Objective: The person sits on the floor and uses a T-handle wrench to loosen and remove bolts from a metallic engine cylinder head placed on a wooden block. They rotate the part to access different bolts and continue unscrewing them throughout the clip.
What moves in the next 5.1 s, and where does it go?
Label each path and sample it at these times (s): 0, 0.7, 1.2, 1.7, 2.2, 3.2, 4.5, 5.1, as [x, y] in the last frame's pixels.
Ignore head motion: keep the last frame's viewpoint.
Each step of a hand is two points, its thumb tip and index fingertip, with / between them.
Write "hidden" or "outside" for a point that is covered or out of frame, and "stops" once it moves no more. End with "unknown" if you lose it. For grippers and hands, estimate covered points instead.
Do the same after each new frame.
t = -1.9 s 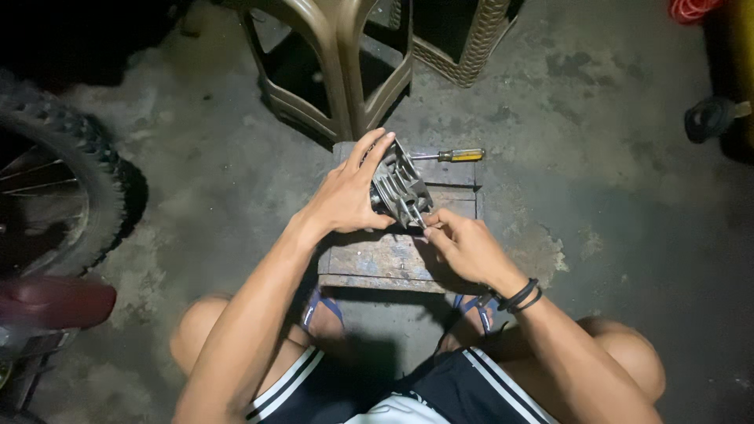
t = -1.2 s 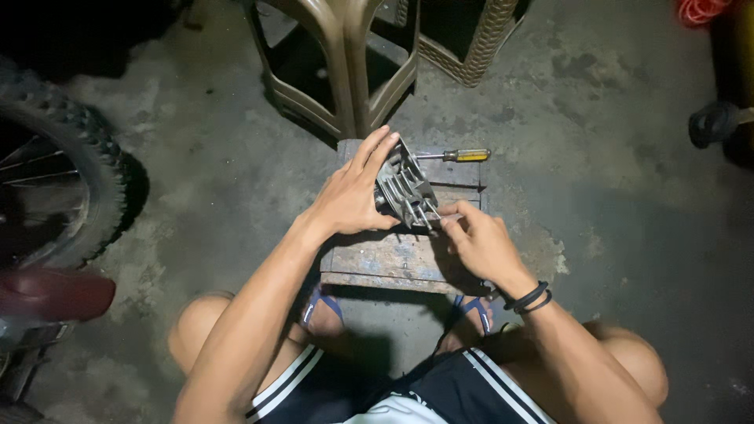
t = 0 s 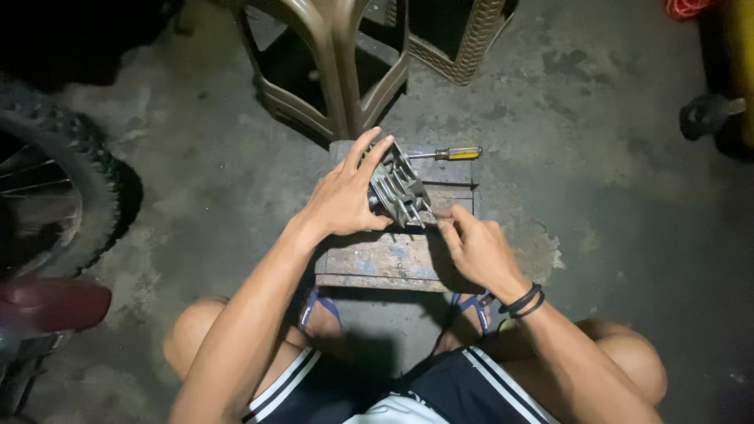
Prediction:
finned metal engine cylinder head: [396, 187] [396, 186] [396, 186] [394, 176] [390, 154] stops
long metal T-handle wrench: [461, 256] [461, 254] [460, 254] [452, 238] [460, 224] [454, 225] [454, 225] [463, 218]
left hand: [387, 224]/[392, 139] [387, 224]/[394, 141] [386, 225]/[395, 141] [384, 215]/[394, 133] [381, 188]/[389, 112] [380, 190]/[390, 116] [406, 139]/[397, 107] [401, 133]/[394, 106]
right hand: [445, 227]/[439, 221] [451, 230]/[444, 221] [448, 228]/[442, 221] [446, 218]/[439, 209] [449, 199]/[446, 197] [444, 201]/[441, 196] [444, 199]/[441, 196] [448, 199]/[445, 188]

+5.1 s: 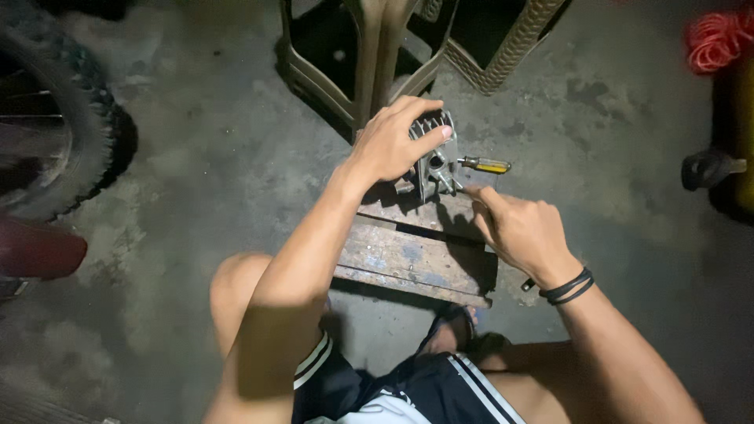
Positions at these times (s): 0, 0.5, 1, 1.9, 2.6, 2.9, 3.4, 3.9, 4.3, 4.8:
long metal T-handle wrench: [490, 232] [566, 180] [528, 173] [472, 145] [465, 136] [452, 142] [518, 235] [512, 230] [499, 227] [485, 227]
left hand: [448, 135]/[442, 104] [448, 128]/[443, 101] [447, 135]/[443, 103] [454, 127]/[455, 110] [445, 108]/[450, 104] [441, 109]/[451, 103] [443, 116]/[446, 113] [450, 139]/[448, 114] stops
right hand: [479, 210]/[477, 198] [575, 180]/[546, 153] [517, 143]/[506, 134] [533, 78]/[529, 74] [498, 147]/[488, 122] [447, 159]/[452, 147] [517, 225]/[520, 239] [514, 218]/[508, 228] [504, 219]/[496, 230] [505, 228]/[505, 249]

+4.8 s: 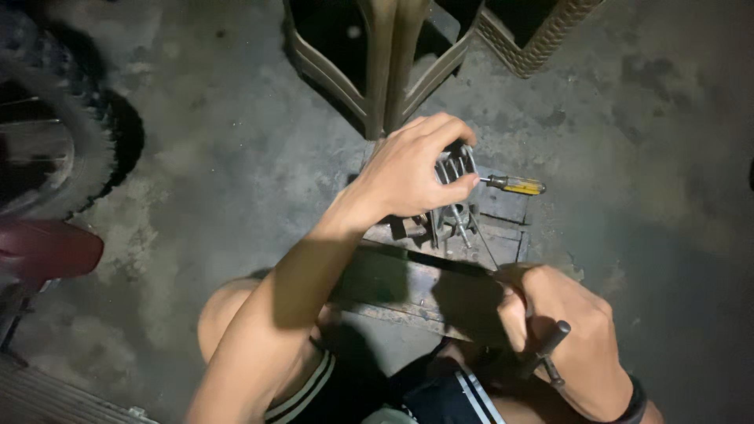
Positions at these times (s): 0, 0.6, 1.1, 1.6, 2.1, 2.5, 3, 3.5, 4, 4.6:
long metal T-handle wrench: [509, 292] [527, 291] [509, 296] stops
right hand: [533, 296]/[532, 325] [540, 280]/[519, 287] [516, 290]/[520, 317] [529, 295]/[533, 332] [533, 301]/[546, 336] [522, 295]/[533, 332] [520, 291]/[529, 321] [519, 292]/[517, 298] [518, 291]/[522, 319] [523, 287]/[511, 301]

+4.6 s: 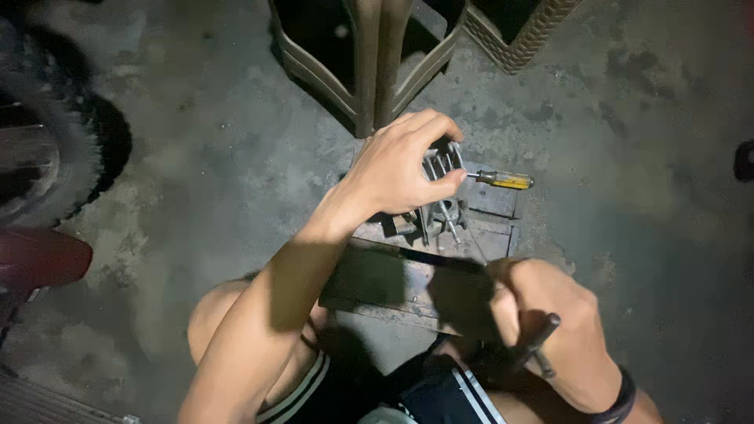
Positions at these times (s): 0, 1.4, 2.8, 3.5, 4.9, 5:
long metal T-handle wrench: [502, 291] [531, 284] [523, 278] [504, 284] [486, 289] [489, 292]
right hand: [513, 281]/[501, 294] [526, 258]/[505, 266] [521, 264]/[502, 264] [509, 274]/[507, 294] [486, 292]/[493, 285] [502, 287]/[510, 309]

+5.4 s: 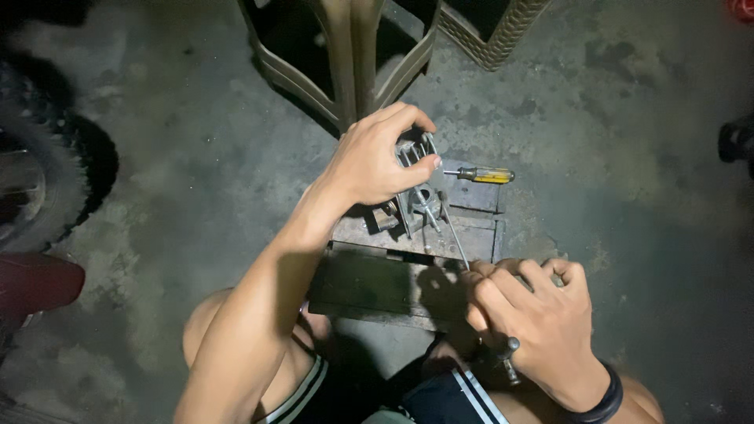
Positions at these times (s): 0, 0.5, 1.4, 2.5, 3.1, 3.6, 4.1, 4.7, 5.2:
finned metal engine cylinder head: [413, 184] [415, 183] [413, 183] [412, 183] [413, 182] [412, 177] [409, 169] stops
long metal T-handle wrench: [476, 289] [488, 284] [492, 285] [483, 290] [482, 287] [460, 298] [461, 291] [458, 291] [457, 286]
left hand: [433, 158]/[429, 135] [435, 160]/[431, 135] [436, 158]/[429, 135] [433, 161]/[429, 135] [434, 159]/[431, 135] [434, 154]/[429, 132] [426, 135]/[421, 119] stops
right hand: [489, 282]/[485, 288] [531, 293]/[515, 324] [523, 280]/[497, 297] [492, 279]/[489, 296] [482, 303]/[486, 301] [458, 309]/[458, 293] [479, 292]/[459, 296] [460, 298]/[466, 304] [453, 293]/[455, 290]

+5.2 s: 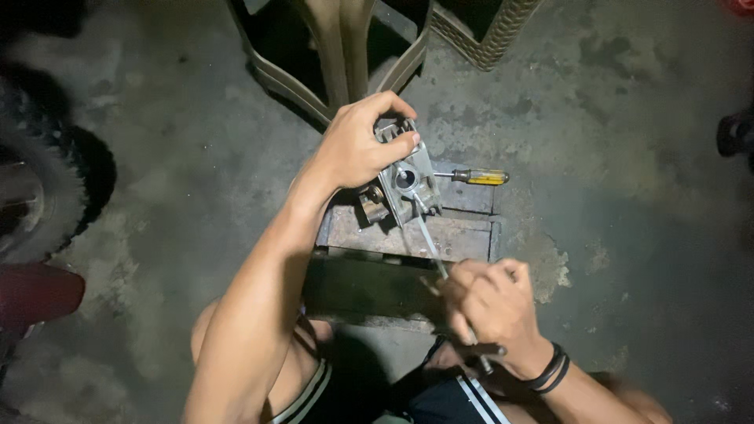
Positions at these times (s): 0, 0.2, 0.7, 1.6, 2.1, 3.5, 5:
long metal T-handle wrench: [451, 290] [452, 287] [447, 293] [459, 279] [462, 278] [462, 276] [468, 272]
right hand: [447, 297]/[449, 294] [453, 282]/[445, 280] [432, 304]/[449, 297] [459, 277]/[449, 274] [451, 293]/[456, 277] [457, 285]/[455, 273] [469, 268]/[464, 273]

